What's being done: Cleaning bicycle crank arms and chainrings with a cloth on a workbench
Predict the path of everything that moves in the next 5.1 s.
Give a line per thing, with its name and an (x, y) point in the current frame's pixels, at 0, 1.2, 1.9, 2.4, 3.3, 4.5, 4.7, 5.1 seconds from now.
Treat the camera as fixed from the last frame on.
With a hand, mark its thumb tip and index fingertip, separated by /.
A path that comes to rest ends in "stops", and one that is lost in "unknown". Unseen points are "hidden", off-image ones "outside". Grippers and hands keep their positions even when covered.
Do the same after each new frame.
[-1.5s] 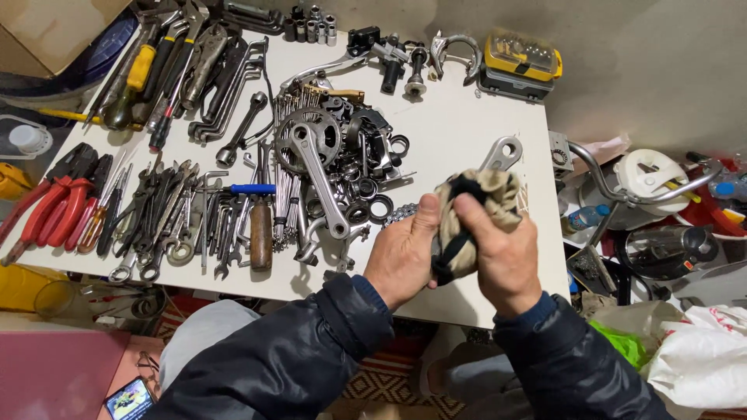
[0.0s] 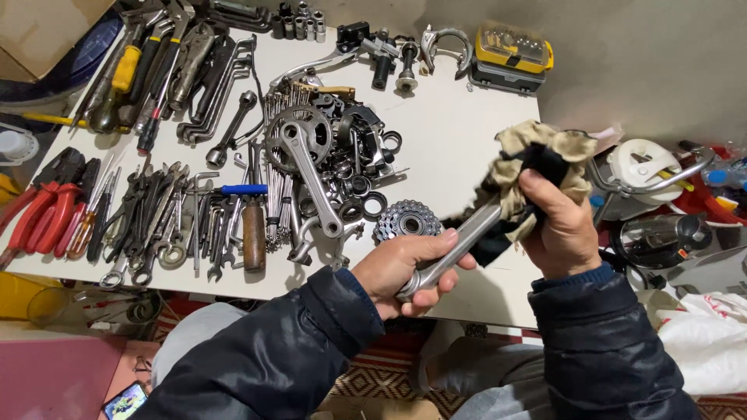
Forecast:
beige and black cloth: (528, 184) (542, 204) (494, 283) (535, 231) (530, 161) (536, 173) (534, 183) (526, 208)
plain silver crank arm: (461, 243) (465, 191) (459, 276) (517, 185) (532, 132) (529, 119) (525, 132) (525, 132)
left hand: (455, 232)/(468, 267) (436, 209)/(434, 226) (444, 277)/(432, 255) (419, 202)/(411, 180) (407, 223)/(403, 208) (412, 243)/(408, 228) (386, 214)/(374, 200) (321, 189)/(296, 200)
right hand: (517, 166)/(522, 149) (556, 169)/(541, 173) (471, 312)/(463, 280) (506, 220)/(520, 210) (524, 160)/(541, 157) (521, 159)/(548, 161) (517, 171)/(542, 170) (510, 193)/(508, 175)

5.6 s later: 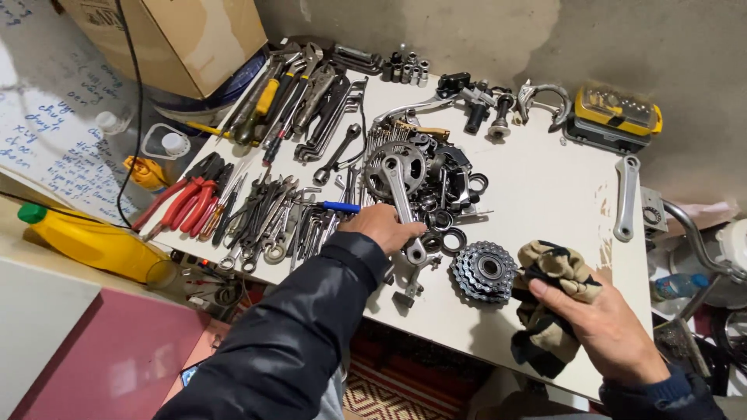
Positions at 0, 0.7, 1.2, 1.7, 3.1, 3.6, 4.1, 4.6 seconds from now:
beige and black cloth: (551, 301) (544, 280) (561, 258) (550, 256) (604, 266) (602, 280) (543, 323) (570, 313)
crank arm with chainring: (398, 190) (396, 177) (463, 142) (527, 170) (514, 158) (526, 165) (534, 177) (551, 200)
left hand: (425, 224)/(397, 234) (416, 199)/(410, 202) (461, 206)/(457, 201) (525, 236)/(505, 219) (518, 227)/(498, 220) (515, 243)/(504, 225) (519, 215)/(513, 227) (523, 243)/(514, 250)
right hand: (534, 286)/(527, 260) (540, 269)/(539, 259) (560, 281)/(567, 236) (556, 284)/(553, 234) (709, 256)/(677, 230) (685, 312)/(678, 273) (563, 325)/(565, 305) (568, 322)/(572, 301)

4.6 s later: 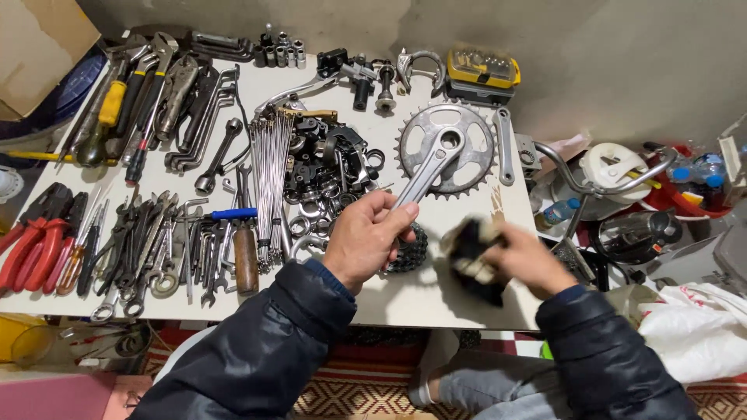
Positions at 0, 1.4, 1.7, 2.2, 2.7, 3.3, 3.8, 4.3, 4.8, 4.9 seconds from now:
beige and black cloth: (476, 259) (505, 249) (536, 216) (493, 229) (499, 226) (505, 223) (505, 225) (506, 227) stops
crank arm with chainring: (439, 159) (462, 221) (459, 209) (458, 232) (463, 230) (469, 227) (469, 230) (471, 233) stops
left hand: (413, 207)/(409, 215) (427, 247)/(416, 262) (427, 243)/(406, 266) (424, 259)/(409, 271) (431, 261)/(417, 275) (438, 257)/(422, 271) (438, 263)/(421, 277) (441, 268)/(422, 278) (441, 270)/(421, 281) (444, 272)/(426, 284)
right hand: (475, 268)/(477, 248) (508, 244)/(507, 213) (574, 192)/(587, 165) (494, 206)/(501, 185) (501, 199)/(508, 189) (508, 193)/(510, 184) (505, 191)/(510, 186) (499, 202)/(513, 192) (504, 208)/(519, 197) (500, 206)/(519, 196)

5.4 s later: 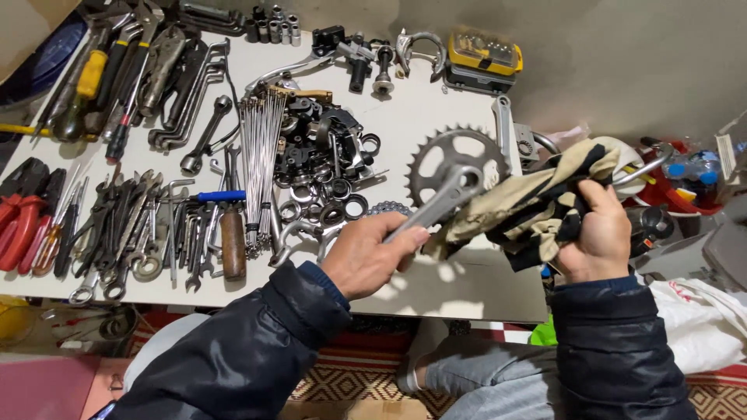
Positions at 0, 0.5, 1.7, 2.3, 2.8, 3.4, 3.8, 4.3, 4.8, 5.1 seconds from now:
beige and black cloth: (535, 204) (502, 192) (501, 199) (493, 199) (499, 200) (502, 211) (503, 210) (503, 213) (510, 211) (518, 209)
crank arm with chainring: (453, 187) (455, 185) (458, 183) (456, 182) (458, 181) (464, 199) (464, 192) (467, 202) (460, 185) (471, 191)
left hand: (421, 232)/(418, 251) (430, 229)/(420, 256) (443, 228)/(435, 256) (443, 225)/(435, 255) (443, 226)/(434, 257) (442, 245)/(429, 268) (441, 236)/(429, 262) (448, 247)/(433, 269) (439, 227)/(427, 256) (442, 232)/(429, 259)
right hand: (576, 181)/(584, 160) (481, 186)/(503, 165) (483, 176)/(510, 159) (470, 194)/(497, 170) (474, 191)/(506, 162) (482, 176)/(514, 162) (483, 200)/(513, 163) (485, 175)/(509, 165) (494, 187)/(510, 171) (507, 185)/(528, 169)

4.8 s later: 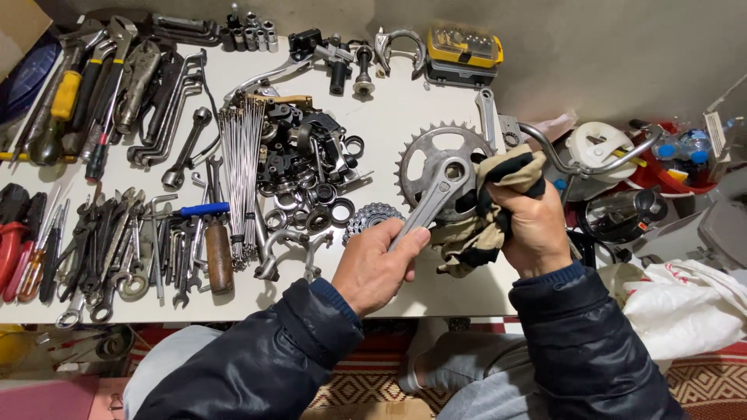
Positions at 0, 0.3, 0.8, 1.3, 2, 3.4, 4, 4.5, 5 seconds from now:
beige and black cloth: (493, 208) (502, 205) (502, 208) (506, 207) (529, 197) (466, 219) (443, 231) (445, 218) (424, 224)
crank arm with chainring: (441, 184) (451, 190) (451, 198) (452, 200) (456, 215) (408, 210) (383, 225) (382, 226) (383, 233)
left hand: (422, 229)/(413, 258) (425, 233)/(415, 261) (420, 238)/(407, 261) (423, 241)/(410, 266) (416, 252)/(397, 266) (378, 147)/(380, 159) (289, 105)/(325, 114) (270, 108)/(312, 119) (287, 108)/(327, 119)
right hand: (475, 184)/(490, 167) (489, 181)/(509, 163) (494, 183)/(513, 164) (499, 186)/(509, 167) (494, 196)/(503, 176) (447, 226)/(450, 160) (415, 240)/(429, 205) (423, 215)/(442, 185) (415, 224)/(411, 184)

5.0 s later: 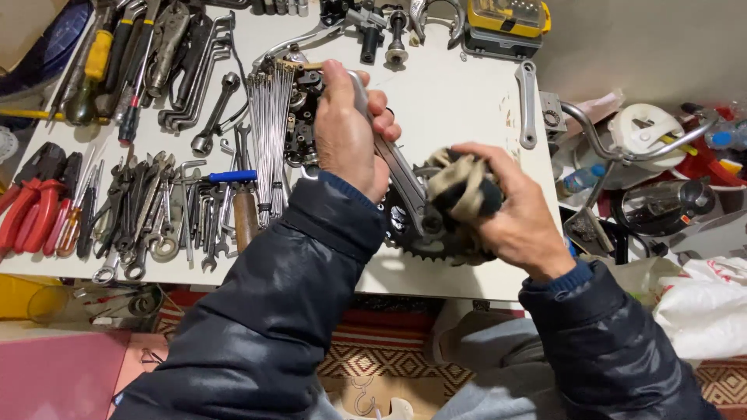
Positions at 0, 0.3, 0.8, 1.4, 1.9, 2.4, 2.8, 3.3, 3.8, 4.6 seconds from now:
beige and black cloth: (465, 196) (456, 205) (452, 204) (457, 212) (449, 205) (448, 202) (491, 187) (459, 197) (460, 200) (489, 190)
crank arm with chainring: (418, 204) (413, 212) (410, 212) (408, 214) (407, 211) (412, 212) (396, 196) (406, 197) (403, 191) (422, 191)
left hand: (325, 62)/(365, 78) (341, 72)/(379, 91) (337, 71)/(374, 87) (335, 71)/(373, 92) (333, 70)/(369, 91) (338, 78)/(373, 94) (298, 64)/(335, 78) (296, 78)/(335, 90) (286, 71)/(327, 82) (308, 76)/(348, 82)
right hand: (455, 195)/(452, 153) (437, 189)/(444, 193) (443, 198)/(450, 191) (450, 218)/(440, 184) (433, 200)/(440, 186) (437, 197)/(440, 190) (486, 182)/(483, 174) (438, 191)/(448, 169) (428, 194)/(436, 169) (471, 183)/(476, 169)

